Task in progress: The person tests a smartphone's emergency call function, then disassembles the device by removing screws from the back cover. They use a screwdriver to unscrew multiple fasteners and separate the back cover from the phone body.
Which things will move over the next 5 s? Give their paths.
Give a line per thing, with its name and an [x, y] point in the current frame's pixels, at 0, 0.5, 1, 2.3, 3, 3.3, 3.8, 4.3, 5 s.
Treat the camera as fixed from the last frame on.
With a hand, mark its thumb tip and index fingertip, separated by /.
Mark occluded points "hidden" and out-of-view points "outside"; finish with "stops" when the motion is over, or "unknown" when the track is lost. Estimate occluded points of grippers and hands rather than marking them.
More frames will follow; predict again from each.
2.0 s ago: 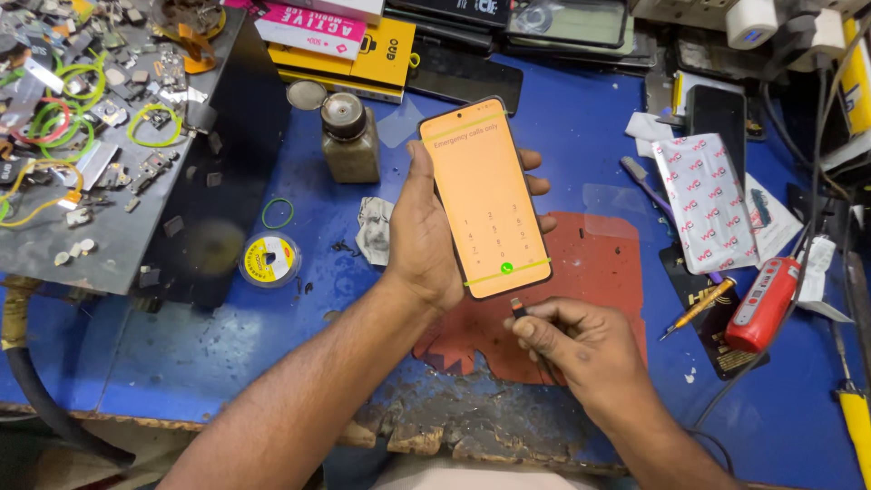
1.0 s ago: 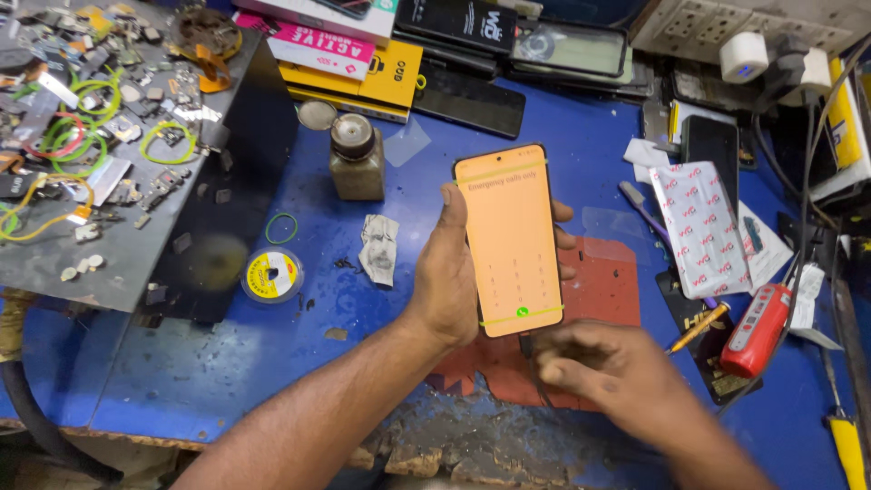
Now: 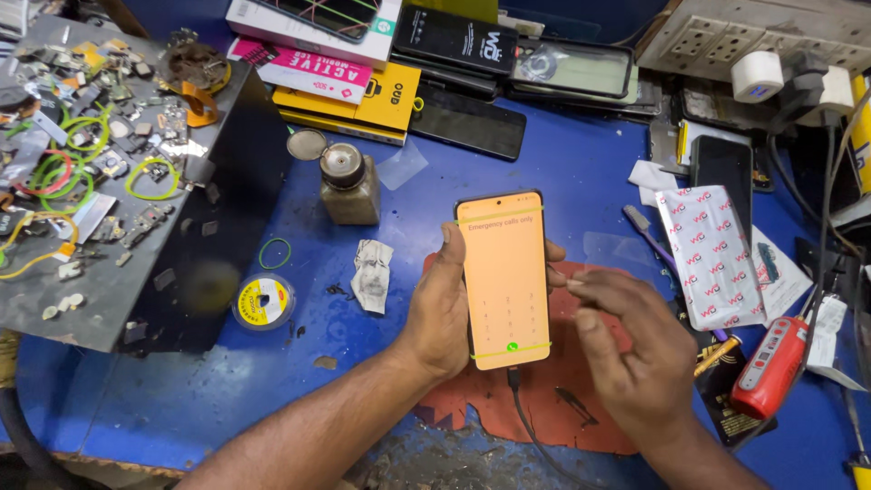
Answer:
smartphone: [504, 280] [499, 272] [499, 273] [525, 296] [508, 274] [514, 279] [516, 282] [520, 286] [527, 291]
yellow-green rubber band: [499, 215] [493, 211] [494, 210] [527, 238] [505, 216] [511, 220] [514, 222] [519, 227] [527, 235]
yellow-green rubber band: [510, 350] [508, 344] [506, 345] [523, 367] [509, 351] [507, 356] [508, 358] [512, 359] [516, 363]
left hand: [441, 223]/[535, 230] [434, 218]/[527, 218] [434, 216]/[527, 217] [470, 243]/[563, 259] [445, 221]/[535, 222] [452, 227]/[544, 231] [454, 229]/[550, 238] [460, 233]/[556, 248] [467, 243]/[563, 260]
right hand: [579, 314]/[579, 290] [534, 346]/[537, 294] [547, 339]/[546, 296] [555, 318]/[540, 307] [538, 339]/[521, 303] [527, 337]/[524, 301] [527, 329]/[523, 299] [532, 326]/[527, 296] [531, 323]/[524, 291]

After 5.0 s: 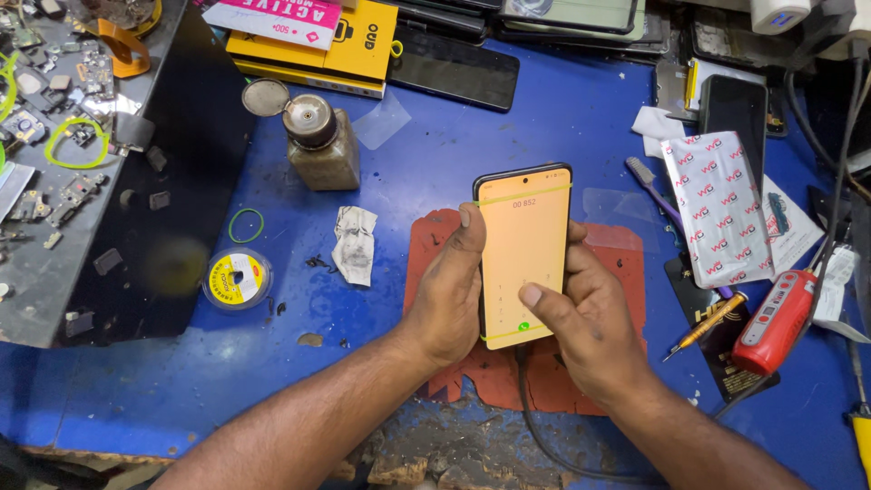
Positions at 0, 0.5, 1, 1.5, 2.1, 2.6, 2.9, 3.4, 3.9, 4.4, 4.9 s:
smartphone: [524, 255] [524, 255] [523, 251] [517, 247] [508, 240] [503, 237] stops
black charging cable: [525, 397] [524, 397] [524, 396] [523, 395] [524, 387] [524, 384] stops
yellow-green rubber band: [524, 195] [525, 196] [522, 191] [515, 184] [504, 177] [495, 170] stops
yellow-green rubber band: [514, 332] [507, 335] [498, 333] [493, 332] [511, 323] [510, 319] stops
left hand: [460, 206]/[562, 221] [464, 209]/[559, 219] [457, 202]/[558, 214] [453, 196]/[555, 209] [435, 186]/[543, 190] [427, 181]/[531, 174] [418, 176]/[523, 165] [420, 176]/[527, 170] [421, 179]/[533, 179] stops
right hand: [529, 288]/[521, 255] [511, 298]/[519, 242] [504, 305]/[522, 238] [502, 314]/[527, 234] [542, 299]/[522, 259] [547, 313]/[518, 260] [537, 321]/[517, 257] [535, 318]/[520, 259] [519, 334]/[513, 273] [517, 339]/[504, 270] [519, 320]/[510, 264]

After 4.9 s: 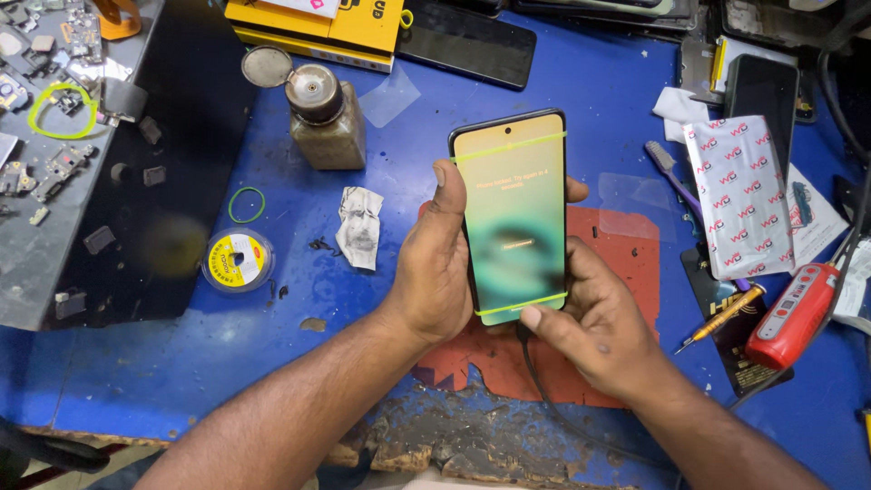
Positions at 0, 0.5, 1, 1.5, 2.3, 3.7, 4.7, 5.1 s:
smartphone: [512, 218] [507, 209] [510, 211] [507, 208] [505, 210] [495, 203] [496, 203] [488, 197]
black charging cable: [532, 372] [527, 365] [528, 366] [525, 364] [530, 365] [537, 363] [531, 364] [545, 357]
yellow-green rubber band: [509, 147] [499, 139] [503, 141] [500, 138] [500, 139] [484, 131] [484, 131] [465, 122]
yellow-green rubber band: [517, 305] [515, 297] [517, 301] [514, 297] [516, 298] [514, 292] [513, 292] [511, 283]
left hand: [433, 156]/[548, 159] [423, 151]/[539, 144] [426, 153]/[544, 148] [426, 151]/[538, 143] [424, 152]/[539, 142] [414, 150]/[525, 140] [413, 150]/[524, 139] [399, 148]/[511, 132]
right hand: [529, 309]/[520, 251] [551, 313]/[529, 251] [545, 304]/[530, 251] [549, 310]/[531, 243] [543, 304]/[529, 248] [538, 290]/[521, 255] [523, 306]/[517, 251] [522, 311]/[508, 304]

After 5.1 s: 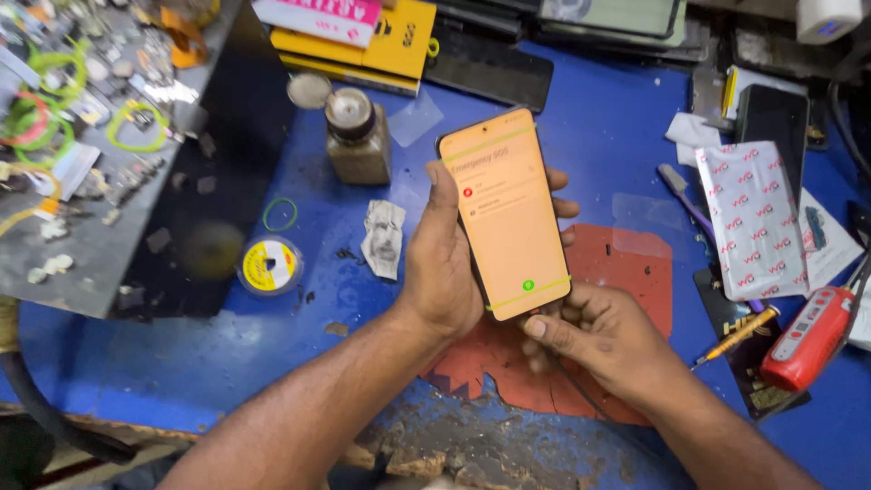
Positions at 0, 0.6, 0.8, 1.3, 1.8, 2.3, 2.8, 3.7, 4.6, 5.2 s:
smartphone: [506, 214] [468, 191] [525, 283] [486, 360] [456, 250] [451, 263] [458, 311] [452, 372] [479, 367] [469, 354]
grey phone back cover: hidden hidden hidden hidden hidden hidden [462, 325] [458, 386] [485, 383] [533, 389]
black charging cable: [559, 367] [712, 327] stops
yellow-green rubber band: [487, 144] [526, 196] [540, 215] [584, 158] [587, 167] stops
yellow-green rubber band: [528, 294] [518, 336] [515, 352] [486, 353] [458, 354] [549, 266] [635, 182] stops
left hand: [425, 166]/[529, 154] [352, 133]/[505, 122] [477, 223]/[554, 179] [490, 320]/[529, 281] [403, 210]/[474, 205] [396, 221]/[447, 190] [499, 365]/[464, 245] [503, 457]/[463, 333] [509, 458]/[482, 332] [507, 444]/[493, 322]
right hand: [536, 326]/[523, 319] [615, 259]/[605, 263] [659, 251]/[672, 220] [593, 215]/[613, 194] [456, 384]/[470, 356] [602, 244]/[596, 216] [531, 382]/[541, 334] [516, 429]/[538, 329] [554, 396]/[564, 346] [619, 395]/[602, 339]

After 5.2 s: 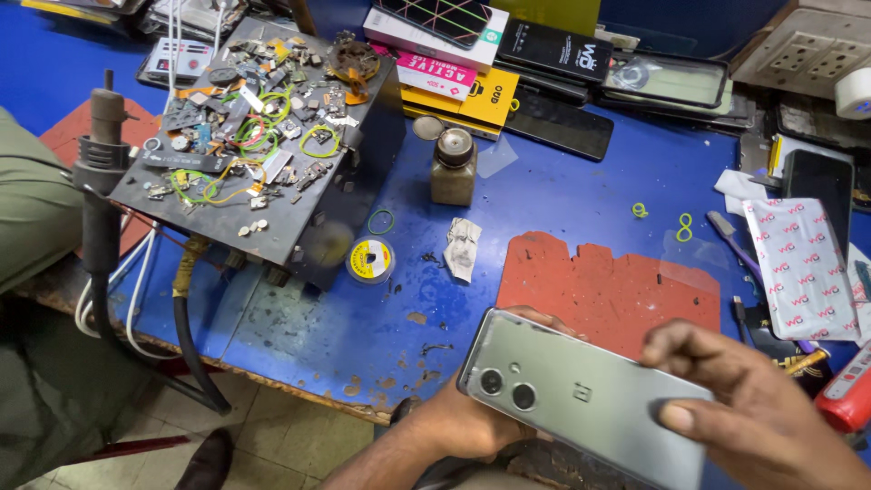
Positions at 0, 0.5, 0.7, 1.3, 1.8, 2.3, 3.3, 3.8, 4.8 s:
smartphone: [524, 367] [524, 344] [521, 344] [532, 336] [530, 331] [543, 329] [533, 325] [533, 325] [583, 337]
grey phone back cover: [585, 397] [838, 81] [607, 181] [554, 192] stops
gold precision screwdriver: [804, 362] [804, 362] [804, 362] [804, 362] [804, 362] [799, 414] outside outside [708, 282]
left hand: [558, 446]/[553, 330] [539, 400]/[517, 281] [514, 371]/[506, 282] [471, 308]/[503, 276] [487, 335]/[483, 272] [541, 356]/[539, 280] [652, 369]/[660, 347] [647, 371]/[659, 354] [597, 357]/[592, 296]
right hand: [668, 414]/[652, 366] [802, 227]/[846, 201] [669, 196]/[676, 187] outside [797, 423]/[758, 383] [804, 437]/[766, 391] [859, 421]/outside outside [664, 317]/[690, 280]

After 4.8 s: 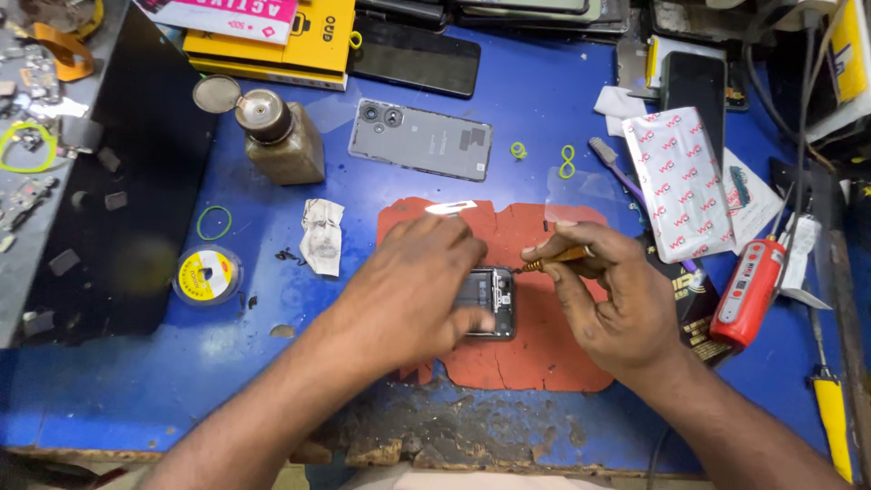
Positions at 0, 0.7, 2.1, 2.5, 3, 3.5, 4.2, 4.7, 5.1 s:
smartphone: [479, 299] [491, 318] [489, 324] [486, 323] [470, 324] [473, 330] stops
gold precision screwdriver: [558, 257] [493, 207] [500, 203] [511, 215] [509, 198] [481, 230] [470, 219] [474, 223] [484, 219]
left hand: [487, 326]/[474, 260] [480, 366]/[470, 286] [475, 318]/[478, 280] [472, 322]/[475, 278] [465, 276]/[472, 262] [474, 300]/[470, 279] stops
right hand: [550, 268]/[567, 228] [548, 280]/[517, 270] [556, 286]/[522, 263] [561, 296]/[527, 259] [551, 270]/[556, 227] [507, 299]/[504, 270] [540, 281]/[503, 252] [544, 278]/[505, 249] [561, 288]/[530, 241]

